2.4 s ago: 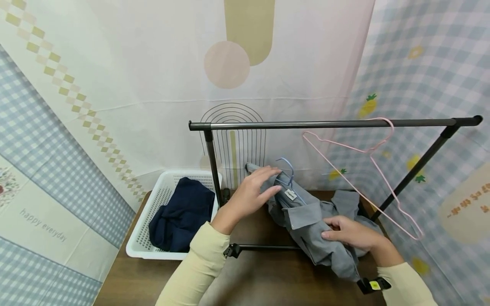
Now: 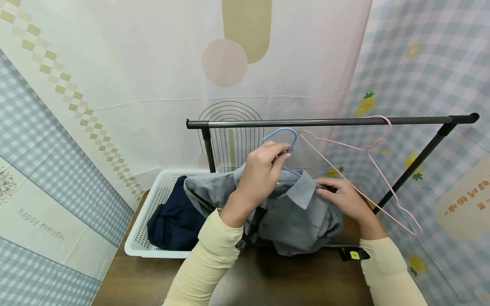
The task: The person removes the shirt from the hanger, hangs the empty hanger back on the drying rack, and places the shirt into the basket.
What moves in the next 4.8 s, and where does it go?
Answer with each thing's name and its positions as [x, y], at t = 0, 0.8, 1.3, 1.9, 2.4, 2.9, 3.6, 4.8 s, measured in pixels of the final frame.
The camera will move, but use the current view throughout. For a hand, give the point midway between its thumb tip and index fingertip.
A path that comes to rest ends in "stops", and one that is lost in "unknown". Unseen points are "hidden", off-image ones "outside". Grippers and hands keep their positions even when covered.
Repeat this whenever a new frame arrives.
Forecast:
gray collared shirt: [285, 212] [275, 213] [276, 214] [275, 218] [274, 218] [276, 218] stops
blue wire hanger: [282, 170] [269, 167] [268, 167] [271, 173] [269, 173] [267, 177] [263, 180] [260, 182]
left hand: [293, 151] [277, 145] [274, 146] [278, 154] [274, 154] [270, 153] [266, 156] [263, 157]
right hand: [315, 186] [308, 175] [295, 173] [299, 180] [301, 181] [308, 185] [313, 189] [328, 189]

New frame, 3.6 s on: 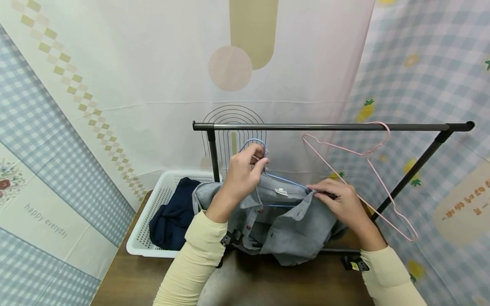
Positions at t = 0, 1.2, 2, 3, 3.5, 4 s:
right hand: [313, 192] [328, 191] [335, 192] [335, 196] [328, 198] [327, 199]

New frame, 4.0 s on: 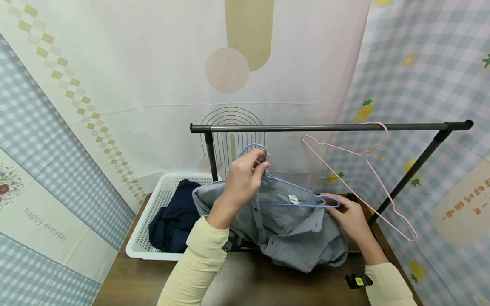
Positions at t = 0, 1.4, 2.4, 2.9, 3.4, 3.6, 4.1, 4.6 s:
gray collared shirt: [279, 226] [278, 227] [278, 226] [277, 226] [274, 226] [273, 226] [270, 225] [269, 225]
blue wire hanger: [265, 184] [271, 184] [276, 184] [278, 186] [285, 184] [289, 183] [306, 181] [322, 172]
left hand: [270, 161] [278, 161] [272, 173] [267, 179] [256, 176] [251, 174] [242, 169] [240, 170]
right hand: [326, 199] [308, 202] [313, 203] [316, 205] [323, 205] [328, 205] [345, 205] [365, 203]

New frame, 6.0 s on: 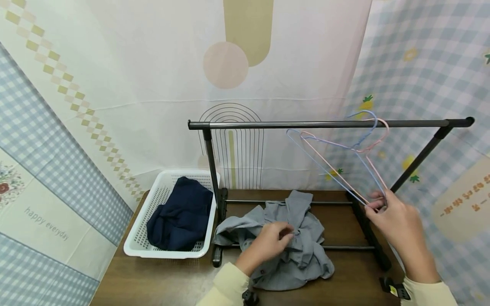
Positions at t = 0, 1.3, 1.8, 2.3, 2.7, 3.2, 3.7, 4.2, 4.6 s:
blue wire hanger: [353, 160] [385, 164] [381, 165] stops
pink wire hanger: [361, 168] [391, 165] stops
left hand: [295, 232] [232, 203] [232, 207] [238, 209] [245, 218] [262, 227] [273, 246] [273, 250] [272, 250]
right hand: [374, 201] [399, 208] [399, 208] [400, 202] [367, 203] [324, 213] [312, 207] [307, 204] [306, 206]

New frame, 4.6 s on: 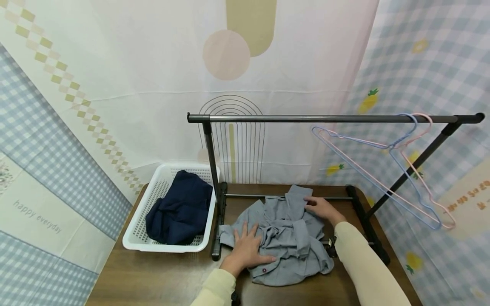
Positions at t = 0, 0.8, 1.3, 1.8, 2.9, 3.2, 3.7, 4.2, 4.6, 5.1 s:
gray collared shirt: [282, 237] [281, 238] [283, 241] [279, 241] [276, 239] [275, 229] [272, 221] [273, 222] stops
left hand: [272, 246] [269, 244] [266, 238] [260, 222] [266, 227] [265, 215] [260, 207] [274, 220] [274, 227] unknown
right hand: [307, 202] [305, 193] [297, 226] [292, 240] [287, 226] [286, 214] [284, 206] [286, 212] [293, 196] [295, 191]

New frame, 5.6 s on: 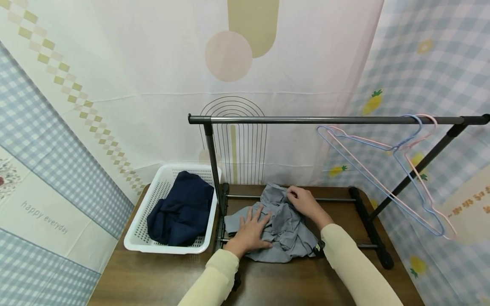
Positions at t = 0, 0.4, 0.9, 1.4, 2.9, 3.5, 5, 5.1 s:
left hand: [274, 227] [271, 229] [259, 214] [284, 216] [271, 232] stops
right hand: [288, 196] [275, 219] [276, 239] [275, 242] [279, 238] [277, 230] stops

